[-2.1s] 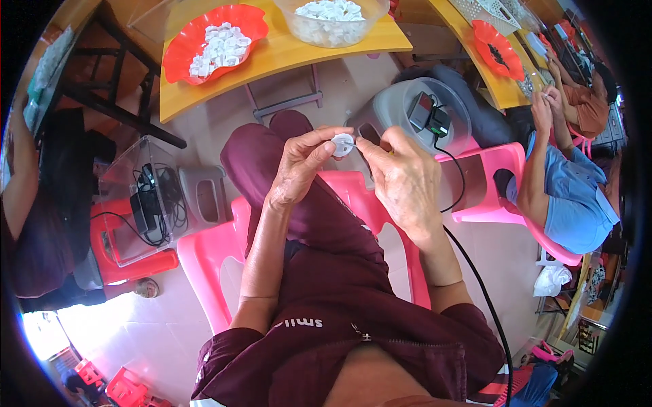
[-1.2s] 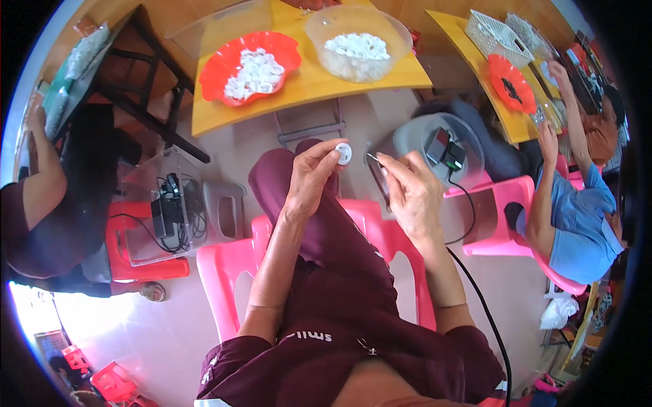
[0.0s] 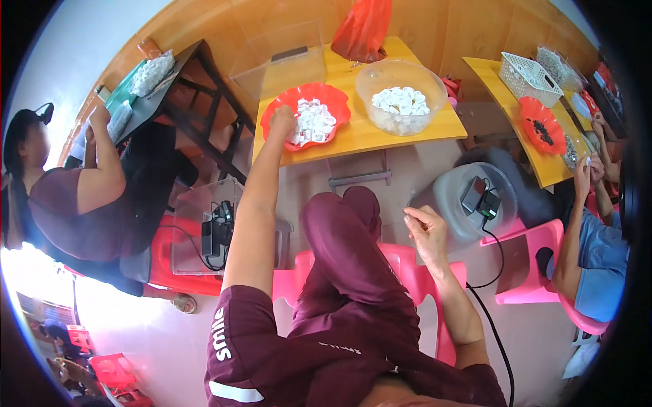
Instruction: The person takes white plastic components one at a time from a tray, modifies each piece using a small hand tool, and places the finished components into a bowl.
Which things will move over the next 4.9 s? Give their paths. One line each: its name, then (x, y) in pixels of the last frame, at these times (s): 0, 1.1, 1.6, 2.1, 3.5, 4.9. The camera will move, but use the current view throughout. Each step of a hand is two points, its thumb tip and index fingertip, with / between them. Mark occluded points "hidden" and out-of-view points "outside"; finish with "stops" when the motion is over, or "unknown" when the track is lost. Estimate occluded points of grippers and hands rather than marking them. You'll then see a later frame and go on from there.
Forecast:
round white plastic component: hidden (388, 198) (401, 206) (403, 202) (398, 202) (397, 203)
left hand: (291, 120)/(290, 118) (375, 192)/(379, 186) (391, 201)/(400, 196) stops
right hand: (407, 218)/(404, 210) (401, 216)/(410, 194) (398, 220)/(407, 198) (406, 213)/(412, 194) (413, 219)/(408, 206) (414, 227)/(413, 211)

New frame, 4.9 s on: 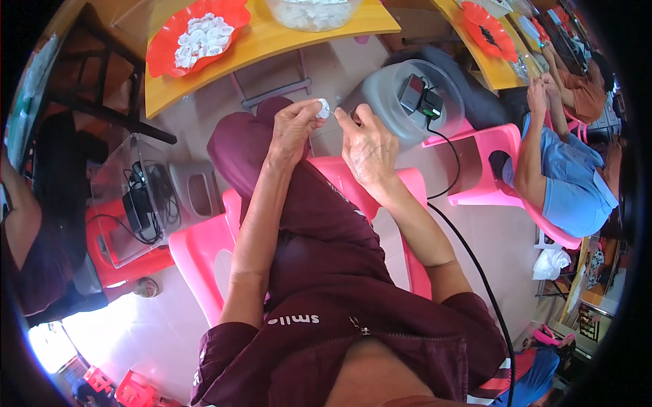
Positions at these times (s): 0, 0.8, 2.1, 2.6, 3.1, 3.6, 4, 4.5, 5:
yellow-handled screwdriver: (340, 118) (338, 123) (343, 124) (343, 124) (347, 121) (340, 125) (334, 130) (337, 130) (350, 105)
round white plastic component: (322, 109) (325, 113) (330, 118) (331, 124) (302, 29) hidden hidden hidden hidden
round white plastic component: hidden hidden hidden hidden hidden hidden hidden (175, 30) (320, 116)
left hand: (317, 104)/(322, 101) (322, 108)/(326, 106) (324, 111)/(336, 108) (332, 119)/(339, 121) (303, 24)/(310, 24) outside (176, 44)/(171, 45) (170, 29)/(170, 34) (309, 112)/(309, 113)
right hand: (348, 133)/(344, 114) (348, 132)/(338, 114) (354, 131)/(348, 117) (352, 134)/(347, 125) (353, 128)/(347, 117) (344, 128)/(341, 119) (339, 133)/(335, 126) (339, 133)/(335, 126) (333, 107)/(331, 99)

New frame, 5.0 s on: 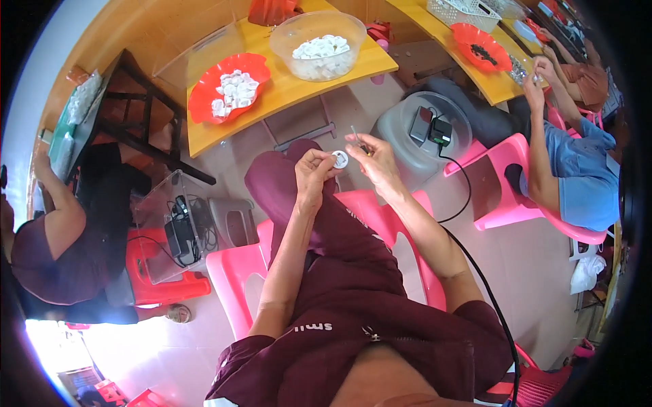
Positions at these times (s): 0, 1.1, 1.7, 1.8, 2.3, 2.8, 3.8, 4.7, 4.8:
yellow-handled screwdriver: (363, 147) (364, 159) (361, 163) (365, 159) (358, 154) (359, 162) (344, 162) (362, 161) (364, 157)
round white plastic component: (339, 159) (326, 149) (326, 154) (322, 154) (326, 156) (322, 157) (325, 161) (321, 155) (314, 120)
left hand: (330, 156)/(330, 156) (318, 153)/(322, 143) (313, 151)/(323, 146) (308, 150)/(320, 144) (303, 156)/(320, 146) (308, 155)/(316, 149) (313, 157)/(322, 148) (304, 141)/(321, 140) (299, 111)/(312, 109)
right hand: (348, 149)/(347, 143) (353, 151)/(348, 143) (350, 158)/(345, 149) (353, 155)/(349, 145) (354, 155)/(350, 145) (353, 159)/(346, 147) (351, 164)/(342, 154) (353, 158)/(349, 147) (354, 157)/(352, 147)

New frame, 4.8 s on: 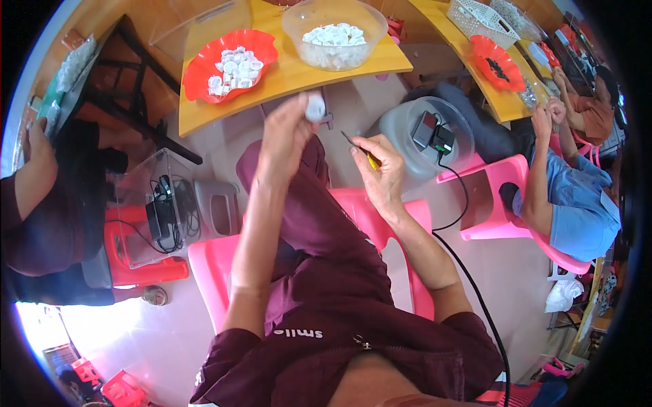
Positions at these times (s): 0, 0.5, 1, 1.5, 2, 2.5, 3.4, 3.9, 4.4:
yellow-handled screwdriver: (365, 154) (363, 154) (356, 162) (354, 163) (353, 162) (368, 154) (364, 158) stops
round white plastic component: hidden hidden hidden hidden (251, 45) (330, 138) (335, 142) (337, 143) (336, 148)
left hand: (299, 95)/(314, 95) (264, 19)/(254, 17) (223, 76)/(225, 70) (225, 76)/(220, 69) (242, 45)/(248, 42) (319, 135)/(329, 127) (322, 143)/(331, 130) (324, 145)/(330, 133) (322, 149)/(327, 138)
right hand: (354, 152)/(353, 141) (354, 152)/(353, 141) (347, 160)/(345, 150) (344, 160)/(342, 150) (344, 159)/(341, 149) (355, 149)/(355, 140) stops

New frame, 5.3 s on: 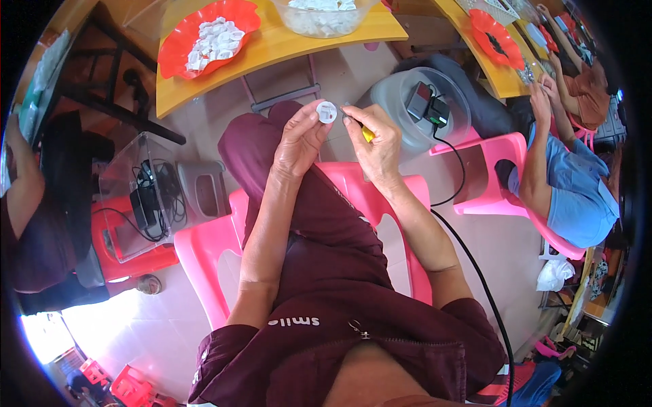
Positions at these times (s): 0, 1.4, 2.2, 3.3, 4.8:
yellow-handled screwdriver: (362, 127) (345, 122) (343, 124) (343, 123) (348, 142)
left hand: (314, 114)/(321, 100) (328, 119)/(324, 102) (332, 124)/(329, 107) (323, 119)/(321, 103) (185, 37)/(186, 35)
right hand: (351, 121)/(348, 109) (350, 131)/(346, 119) (351, 131)/(349, 126) (347, 133)/(347, 123) (343, 137)/(340, 131)

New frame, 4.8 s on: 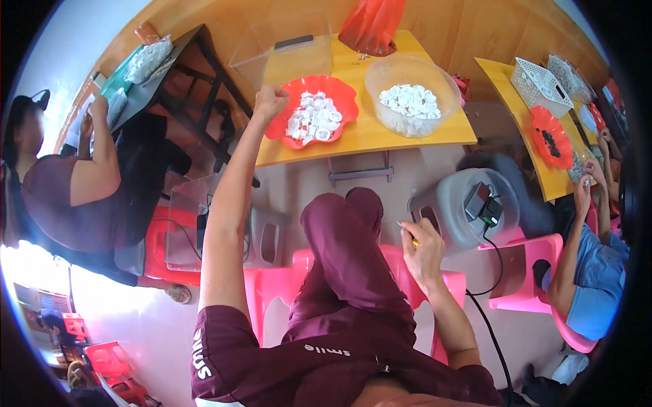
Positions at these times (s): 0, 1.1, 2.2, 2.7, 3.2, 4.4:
yellow-handled screwdriver: (411, 236) (462, 217) (423, 218) (425, 220) (428, 215) (417, 221)
round white plastic component: (279, 93) (353, 187) (391, 211) stops
left hand: (289, 99)/(289, 96) (356, 198)/(352, 187) (378, 215)/(388, 195) (374, 213)/(389, 195) (385, 222)/(387, 196) (389, 221)/(389, 195)
right hand: (408, 231)/(407, 225) (463, 203)/(458, 186) (401, 211)/(404, 201) (404, 212)/(403, 203) (411, 209)/(408, 193) (416, 230)/(404, 212)

